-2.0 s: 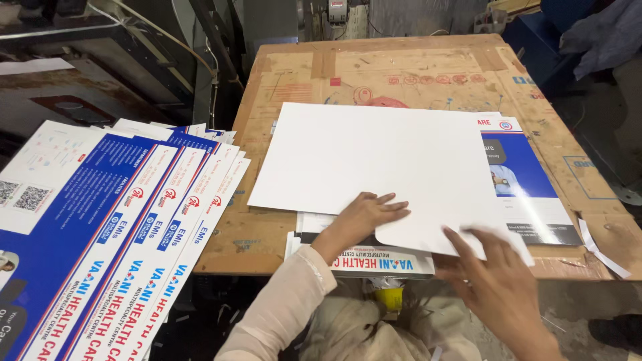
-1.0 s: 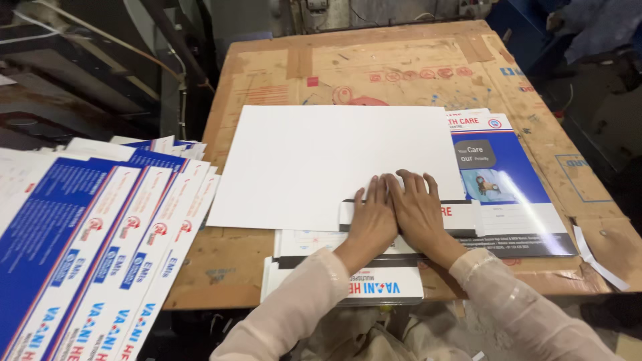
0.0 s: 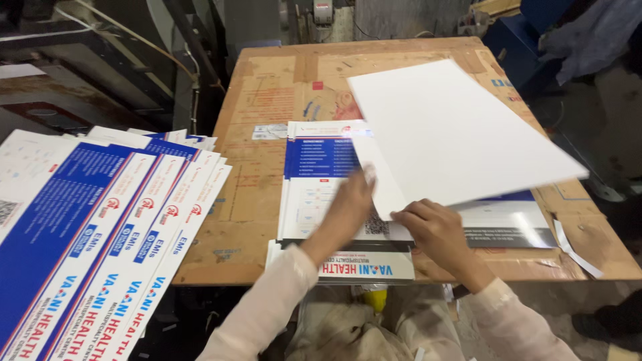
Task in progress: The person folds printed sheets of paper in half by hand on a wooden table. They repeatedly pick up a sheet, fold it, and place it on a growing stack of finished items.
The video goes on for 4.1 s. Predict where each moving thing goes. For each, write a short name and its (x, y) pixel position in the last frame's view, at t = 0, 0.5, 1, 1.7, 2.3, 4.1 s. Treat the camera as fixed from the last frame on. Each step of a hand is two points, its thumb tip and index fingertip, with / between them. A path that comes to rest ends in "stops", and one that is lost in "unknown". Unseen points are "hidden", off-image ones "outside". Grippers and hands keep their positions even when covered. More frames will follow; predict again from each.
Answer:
printed health care folder sheet: (451, 138) (445, 138) (452, 142) (442, 145) (435, 141) (430, 144)
left hand: (375, 188)/(373, 176) (375, 218)/(369, 211) (373, 230)/(366, 202) (372, 222)/(378, 214) (377, 228)/(380, 222) (368, 218)/(368, 213)
right hand: (406, 223)/(397, 216) (382, 220)/(384, 213) (398, 228)/(401, 215) (388, 222)/(387, 212) (384, 218)/(388, 218) unknown

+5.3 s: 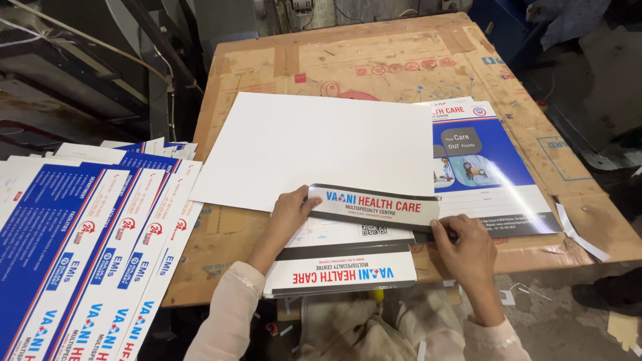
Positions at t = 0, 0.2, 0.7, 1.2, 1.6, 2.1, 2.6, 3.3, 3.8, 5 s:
printed health care folder sheet: (323, 155) (325, 155) (328, 151) (327, 150) (325, 149) (339, 160) (331, 236) (28, 305) (43, 271) (43, 271)
printed health care folder sheet: (461, 180) (461, 180) (461, 180) (461, 180) (461, 180) (461, 180) (461, 180) (461, 180) (408, 188) (336, 162)
left hand: (321, 199)/(308, 203) (321, 199)/(307, 198) (324, 201)/(309, 197) (328, 211)/(316, 183) (345, 208)/(343, 176) (344, 206)/(338, 181) (175, 289)/(77, 268) outside (214, 341)/(189, 292) (372, 206)/(355, 198)
right hand: (436, 223)/(441, 225) (434, 223)/(445, 232) (311, 274)/(333, 211) (380, 259)/(419, 209) (310, 247)/(312, 199) (408, 264)/(413, 213) (421, 256)/(416, 216) (382, 290)/(345, 233) (405, 214)/(405, 213) (403, 216)/(409, 209)

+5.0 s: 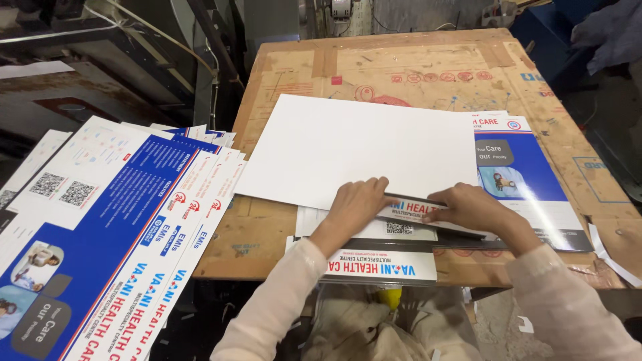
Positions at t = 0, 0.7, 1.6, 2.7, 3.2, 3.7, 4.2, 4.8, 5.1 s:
printed health care folder sheet: (363, 160) (367, 160) (467, 141) (462, 147) (463, 152) (462, 150) (463, 151) (455, 149) (455, 150)
left hand: (396, 204)/(380, 195) (373, 200)/(363, 174) (394, 236)/(395, 220) (390, 237)/(401, 224) (395, 238)/(398, 230) (390, 236)/(391, 232) (389, 236)/(392, 230) (388, 235)/(393, 228) (394, 237)/(395, 228)
right hand: (426, 218)/(433, 212) (475, 214)/(482, 187) (400, 233)/(401, 227) (413, 227)/(413, 226) (403, 232)/(400, 223) (400, 232)/(398, 226) (400, 231)/(398, 223) (392, 238)/(399, 235) (430, 240)/(435, 233)

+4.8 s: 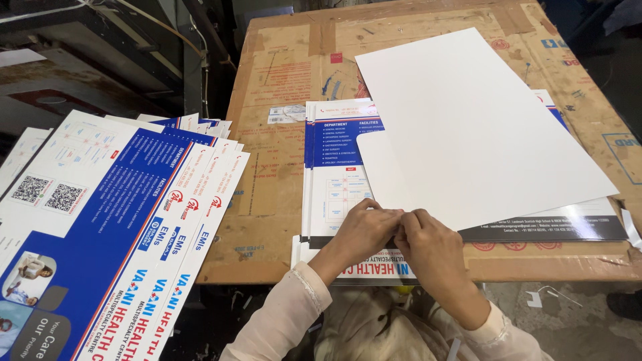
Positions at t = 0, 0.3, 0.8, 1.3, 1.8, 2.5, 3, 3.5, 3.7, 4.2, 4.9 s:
printed health care folder sheet: (466, 132) (465, 133) (460, 139) (362, 158) (362, 148) (342, 155) (341, 150) (347, 141) (342, 142) (346, 156) (356, 168)
white tape backing strip: hidden (424, 222) (607, 253) stops
left hand: (395, 226)/(401, 219) (402, 229)/(403, 219) (404, 229)/(405, 219) (438, 244)/(434, 244) (381, 216)/(374, 182) (372, 202)/(346, 178) (373, 197)/(361, 172) (365, 197)/(360, 170) (364, 196)/(359, 169) (373, 216)/(372, 185) (323, 219)/(322, 192)
right hand: (400, 230)/(408, 227) (439, 230)/(445, 222) (452, 262)/(457, 251) (456, 241)/(468, 234) (464, 235)/(469, 230) (472, 206)/(478, 212) (475, 199)/(492, 195) (377, 253)/(402, 192) (422, 239)/(454, 186) (437, 241)/(459, 192) (451, 289)/(459, 240)

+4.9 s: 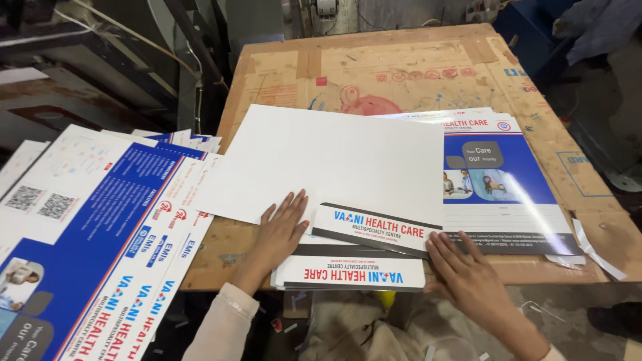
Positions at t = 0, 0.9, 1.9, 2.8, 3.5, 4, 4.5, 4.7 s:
printed health care folder sheet: (331, 172) (322, 226) (68, 268) (70, 233) stops
printed health care folder sheet: (471, 193) (471, 193) (425, 187) (407, 111) (366, 150) (360, 160) (376, 154) (453, 145)
left hand: (304, 224)/(305, 199) (123, 299)/(23, 255) outside (395, 202)/(414, 177) (382, 188)/(376, 173) (392, 193)/(382, 171) (371, 199)/(365, 166) (368, 186)/(370, 151)
right hand: (425, 290)/(431, 243) (551, 184)/(556, 168) (400, 261)/(386, 245) (409, 264)/(415, 244) (433, 194)/(445, 193) (459, 195)/(455, 177) (490, 236)/(496, 234) (444, 231)/(436, 221)

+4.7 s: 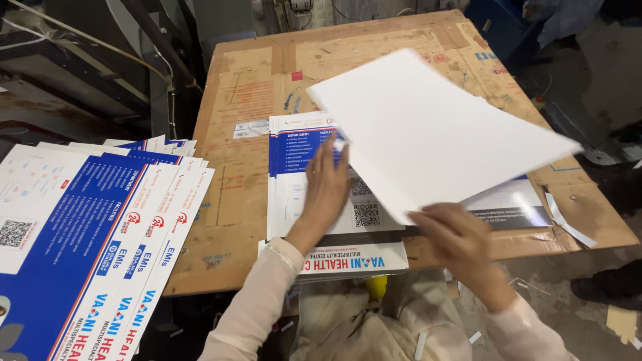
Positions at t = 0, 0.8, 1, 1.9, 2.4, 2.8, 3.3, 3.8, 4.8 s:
printed health care folder sheet: (431, 135) (438, 129) (437, 130) (419, 126) (414, 124) (415, 124) (411, 126) (406, 126) (331, 147)
left hand: (349, 183)/(347, 147) (363, 219)/(348, 194) (356, 228)/(350, 192) (370, 215)/(370, 210) (371, 216)/(368, 210) (369, 216)/(369, 208) (365, 214)/(368, 209) (371, 213)/(365, 207) (355, 218)/(342, 180)
right hand: (425, 222)/(416, 212) (369, 217)/(376, 197) (369, 221)/(374, 207) (374, 209)/(373, 204) (375, 210)/(375, 205) (374, 210)/(374, 204) (372, 211)/(373, 207) (517, 232)/(527, 230) (427, 232)/(431, 229)

